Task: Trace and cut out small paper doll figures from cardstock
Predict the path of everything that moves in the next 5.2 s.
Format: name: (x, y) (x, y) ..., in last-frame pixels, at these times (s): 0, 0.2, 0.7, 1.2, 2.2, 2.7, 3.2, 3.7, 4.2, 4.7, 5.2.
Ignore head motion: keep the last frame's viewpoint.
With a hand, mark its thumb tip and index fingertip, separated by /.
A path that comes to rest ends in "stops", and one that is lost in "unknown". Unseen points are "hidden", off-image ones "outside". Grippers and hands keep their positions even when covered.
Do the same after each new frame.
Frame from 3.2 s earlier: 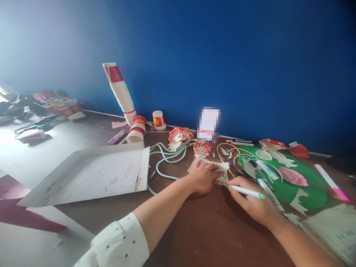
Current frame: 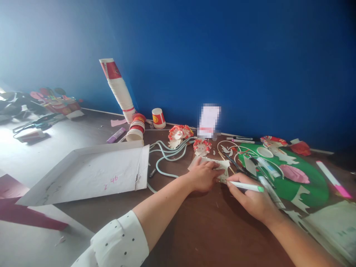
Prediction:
white marker with green end: (246, 186) (246, 186) (244, 185) (244, 185) (241, 186) (240, 186) (243, 184) (239, 182) (239, 181) (239, 182) (244, 186)
left hand: (219, 179)/(224, 171) (219, 180)/(225, 171) (218, 179)/(225, 172) (215, 179)/(225, 172) (215, 180)/(225, 172) (215, 180)/(224, 171) (214, 180)/(224, 171) (214, 181)/(224, 172) (214, 181)/(224, 172) (214, 181)/(224, 171) (214, 179)/(222, 161)
right hand: (228, 182)/(228, 184) (227, 183)/(227, 185) (228, 182)/(227, 185) (227, 183)/(227, 185) (226, 183)/(224, 184) (224, 182)/(223, 183) (226, 179)/(225, 178) (224, 178)/(223, 178) (224, 178)/(223, 179) (224, 180)/(224, 182) (226, 181)/(225, 182)

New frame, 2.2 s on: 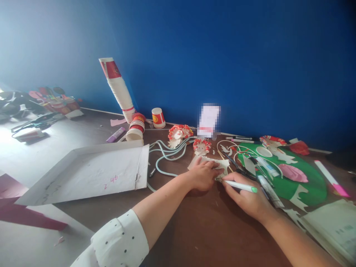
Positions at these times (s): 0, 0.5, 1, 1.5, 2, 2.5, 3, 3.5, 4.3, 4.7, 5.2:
white marker with green end: (240, 185) (239, 185) (242, 183) (238, 181) (239, 180) (239, 181) (244, 186) (240, 182) (237, 181) (235, 180) (244, 183)
left hand: (215, 179)/(224, 171) (215, 179)/(224, 171) (214, 180)/(224, 171) (214, 180)/(223, 171) (213, 180)/(223, 171) (213, 180)/(223, 170) (213, 178)/(221, 161) stops
right hand: (225, 182)/(223, 183) (224, 181)/(222, 182) (226, 179)/(224, 178) (224, 178)/(222, 177) (223, 177)/(223, 179) (223, 179)/(223, 181) (225, 181)/(225, 181) (224, 177)/(223, 177) (223, 178)/(221, 178) (221, 177)/(220, 177) (227, 177)/(224, 173)

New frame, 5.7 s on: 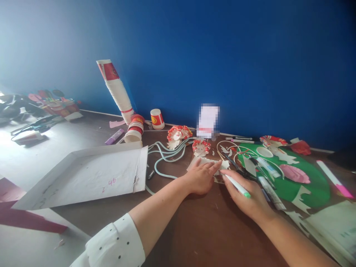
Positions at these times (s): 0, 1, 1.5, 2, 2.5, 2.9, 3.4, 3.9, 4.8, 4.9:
white marker with green end: (238, 185) (238, 184) (245, 188) (239, 183) (237, 183) (235, 184) (244, 181) (239, 179) stops
left hand: (214, 178)/(221, 162) (208, 172)/(216, 175) (204, 173)/(214, 176) (202, 173)/(214, 175) (200, 174)/(213, 175) (200, 176)/(212, 175) (201, 176)/(214, 175) (209, 173)/(218, 172) (230, 205)/(228, 186) (232, 204)/(228, 186)
right hand: (225, 179)/(220, 172) (226, 178)/(220, 172) (227, 178)/(221, 175) (222, 179)/(224, 180) (221, 179)/(222, 179) (221, 179)/(220, 181) (232, 174)/(227, 169) (225, 174)/(223, 171) stops

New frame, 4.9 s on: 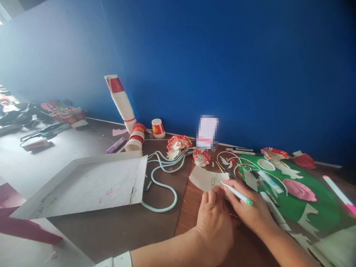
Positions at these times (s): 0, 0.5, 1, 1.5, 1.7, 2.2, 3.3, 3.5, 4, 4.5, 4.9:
white marker with green end: (238, 193) (241, 190) (233, 183) (233, 184) (232, 184) (231, 187) (232, 189) (231, 189) (232, 190) (240, 186) (237, 184)
right hand: (226, 188)/(223, 184) (228, 184)/(224, 179) (221, 180)/(222, 182) (220, 181)/(222, 183) (219, 181)/(221, 183) (219, 183)/(220, 186) (218, 186)/(220, 191) (217, 186)/(220, 191) (217, 187)/(220, 191) (225, 182)/(226, 183) (223, 180)/(224, 181)

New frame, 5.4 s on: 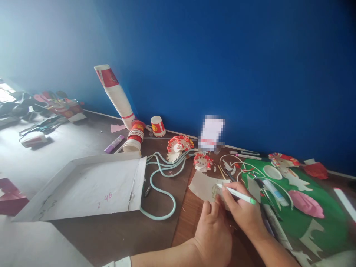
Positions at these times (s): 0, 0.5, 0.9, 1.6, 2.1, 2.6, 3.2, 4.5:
white marker with green end: (238, 194) (240, 190) (236, 189) (235, 190) (235, 190) (240, 192) (262, 193) (241, 191)
left hand: (230, 229)/(225, 210) (233, 226)/(226, 208) (232, 228)/(226, 211) (235, 228)/(227, 204) (238, 227)/(228, 203) (237, 227)/(226, 204) (236, 227)/(225, 206) (235, 227)/(224, 202)
right hand: (224, 188)/(225, 189) (226, 184)/(227, 184) (224, 184)/(225, 185) (223, 184)/(224, 186) (223, 184)/(224, 185) (225, 183)/(227, 184) (241, 181)/(244, 181) (228, 185)/(230, 185)

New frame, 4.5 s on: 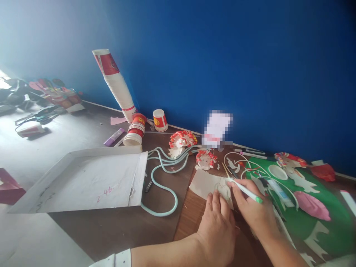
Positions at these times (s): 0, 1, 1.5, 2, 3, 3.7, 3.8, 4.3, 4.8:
white marker with green end: (246, 191) (243, 193) (257, 191) (251, 191) (239, 191) stops
right hand: (232, 184)/(234, 183) (229, 186)/(230, 184) (241, 182)/(242, 181) (235, 183)/(237, 183) (226, 185)/(227, 185) (226, 185)/(227, 187) stops

